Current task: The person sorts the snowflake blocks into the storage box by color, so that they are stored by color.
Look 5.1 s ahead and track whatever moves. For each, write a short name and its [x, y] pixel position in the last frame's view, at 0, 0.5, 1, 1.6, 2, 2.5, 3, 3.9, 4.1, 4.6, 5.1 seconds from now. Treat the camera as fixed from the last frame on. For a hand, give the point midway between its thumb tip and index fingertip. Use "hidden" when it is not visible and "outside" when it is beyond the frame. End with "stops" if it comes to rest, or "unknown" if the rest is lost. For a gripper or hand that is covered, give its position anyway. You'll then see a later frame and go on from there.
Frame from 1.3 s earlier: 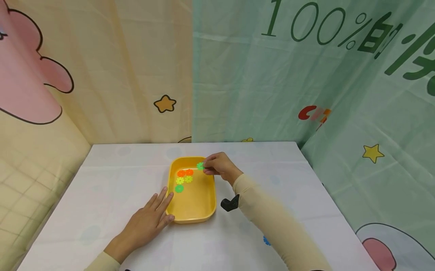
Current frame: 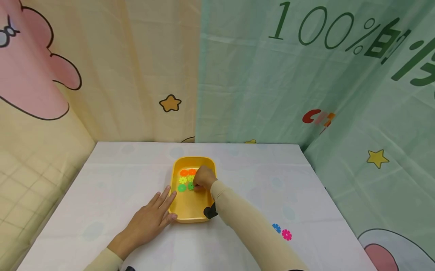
right hand: [192, 185] [195, 184] [194, 175] [226, 174] [253, 185] [269, 194] [277, 214] [274, 227] [274, 228] [274, 230] [277, 224]

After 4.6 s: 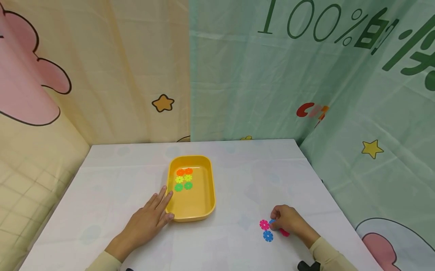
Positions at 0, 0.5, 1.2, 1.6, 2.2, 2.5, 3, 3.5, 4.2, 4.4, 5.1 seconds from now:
blue snowflake block: [273, 222] [275, 222] [268, 200] [265, 190] [257, 178] [249, 173] [234, 165] [219, 160] [199, 170] [194, 177] [182, 194]
right hand: [271, 225] [273, 220] [268, 199] [266, 188] [258, 176] [251, 171] [236, 164] [220, 159] [199, 169] [193, 176] [182, 193]

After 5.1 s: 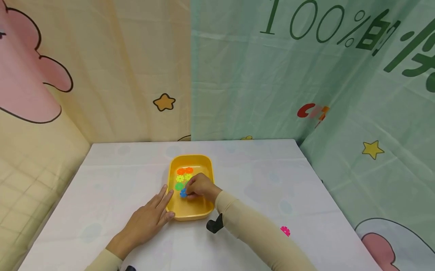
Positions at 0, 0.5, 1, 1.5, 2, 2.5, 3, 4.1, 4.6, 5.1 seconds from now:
right hand: [183, 193] [180, 194] [181, 191] [181, 191] [197, 189] [225, 187] [250, 187] [270, 225] [266, 232] [267, 241]

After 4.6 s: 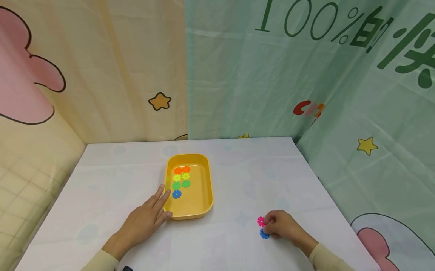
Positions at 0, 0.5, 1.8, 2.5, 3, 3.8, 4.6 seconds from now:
blue snowflake block: [264, 233] [264, 236] [261, 226] [256, 193] [251, 182] [233, 166] [205, 166]
right hand: [263, 230] [264, 239] [260, 225] [256, 190] [251, 179] [233, 164] [204, 164]

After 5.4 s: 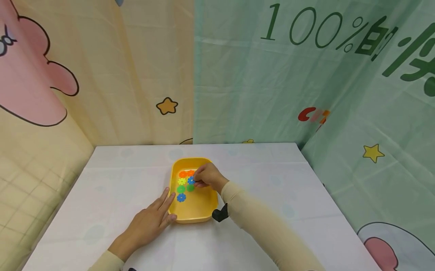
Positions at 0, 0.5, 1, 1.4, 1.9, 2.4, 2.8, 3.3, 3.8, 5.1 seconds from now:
blue snowflake block: [192, 181] [191, 192] [190, 196] stops
right hand: [191, 179] [190, 191] [189, 193] [191, 188] [200, 175] [228, 168] [250, 171] [271, 184] [274, 202] [269, 218]

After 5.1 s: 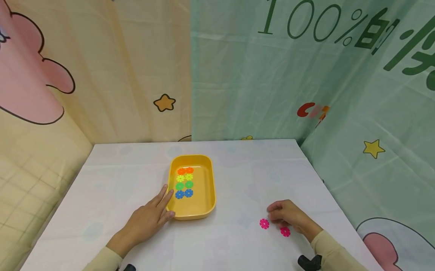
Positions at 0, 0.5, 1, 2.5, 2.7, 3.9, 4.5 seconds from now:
pink snowflake block: [264, 224] [264, 224] [264, 224] [256, 211] [251, 197] [190, 192] [179, 203]
right hand: [268, 215] [265, 219] [264, 224] [256, 209] [251, 196] [189, 190] [180, 202]

